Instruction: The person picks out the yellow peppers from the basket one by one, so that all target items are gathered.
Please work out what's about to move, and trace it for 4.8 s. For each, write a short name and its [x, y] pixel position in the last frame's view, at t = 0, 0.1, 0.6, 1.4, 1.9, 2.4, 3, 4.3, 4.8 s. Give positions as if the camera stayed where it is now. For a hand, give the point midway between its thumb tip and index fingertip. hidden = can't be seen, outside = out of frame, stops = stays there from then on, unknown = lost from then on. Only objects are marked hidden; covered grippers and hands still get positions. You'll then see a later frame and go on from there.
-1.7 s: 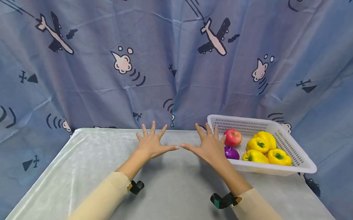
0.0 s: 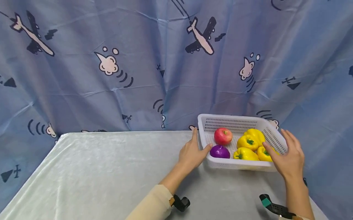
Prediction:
white plastic basket: [243, 143] [243, 142] [243, 142] [236, 141] [227, 137] [207, 134] [177, 135] [167, 139] [167, 139]
yellow bell pepper: [246, 156] [246, 156] [246, 156] [240, 154] [232, 150] [211, 147] [183, 148] [171, 151] [171, 151]
yellow bell pepper: [266, 154] [266, 154] [266, 154] [261, 153] [254, 147] [233, 144] [203, 145] [191, 149] [191, 149]
left hand: [209, 135] [211, 136] [210, 140] [206, 139] [195, 137] [172, 136] [142, 138] [133, 137] [160, 135]
right hand: [279, 136] [282, 138] [288, 142] [285, 145] [274, 139] [251, 138] [218, 141] [212, 132] [210, 127]

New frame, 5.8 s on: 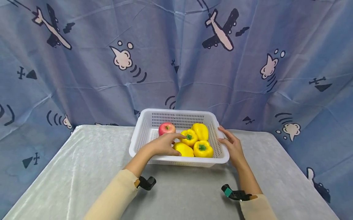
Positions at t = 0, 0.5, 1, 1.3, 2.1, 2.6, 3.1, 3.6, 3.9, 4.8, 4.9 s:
yellow bell pepper: [184, 150] [181, 148] [180, 147] [178, 146] [172, 136] [156, 131] [140, 130] [134, 127] [131, 125] [126, 124] [125, 123]
left hand: [189, 146] [187, 144] [187, 144] [187, 141] [183, 128] [164, 125] [145, 123] [140, 122] [135, 119] [131, 119] [130, 118]

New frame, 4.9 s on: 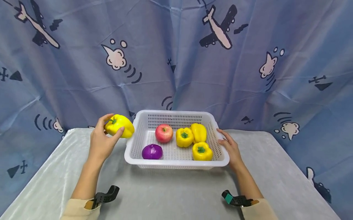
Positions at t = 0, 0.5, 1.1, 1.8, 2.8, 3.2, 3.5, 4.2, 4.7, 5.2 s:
yellow bell pepper: [120, 126] [114, 125] [112, 128] [111, 132] [110, 135] [110, 135] [110, 135] [110, 135] [113, 135] [113, 135]
left hand: [124, 121] [119, 122] [117, 124] [116, 130] [116, 133] [117, 133] [117, 133] [116, 131] [121, 125] [142, 123]

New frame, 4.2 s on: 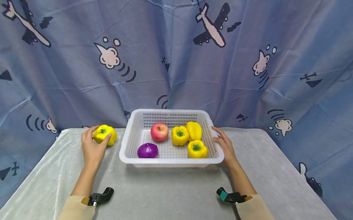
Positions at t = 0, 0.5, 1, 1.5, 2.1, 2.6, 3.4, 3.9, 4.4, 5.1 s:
left hand: [111, 131] [115, 124] [137, 122] [172, 130] [194, 134] [207, 136] [209, 146] [207, 145] stops

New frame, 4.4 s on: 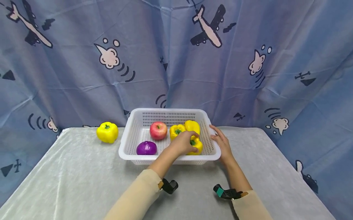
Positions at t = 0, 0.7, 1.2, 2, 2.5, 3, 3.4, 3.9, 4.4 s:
yellow bell pepper: [194, 146] [193, 146] [194, 147] [194, 141] [189, 136] [164, 132] [130, 130] [107, 128] [92, 129]
left hand: [204, 143] [204, 145] [204, 144] [204, 140] [199, 136] [175, 132] [143, 130] [118, 127] [104, 127]

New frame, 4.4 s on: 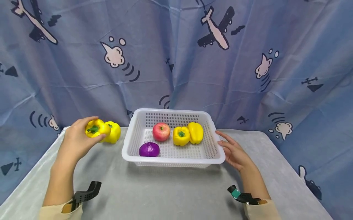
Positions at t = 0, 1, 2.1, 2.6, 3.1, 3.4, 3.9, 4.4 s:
yellow bell pepper: [98, 130] [88, 134] [91, 141] stops
left hand: [108, 127] [96, 130] [98, 137] [98, 136] [97, 134] [97, 127] [113, 120] [131, 115]

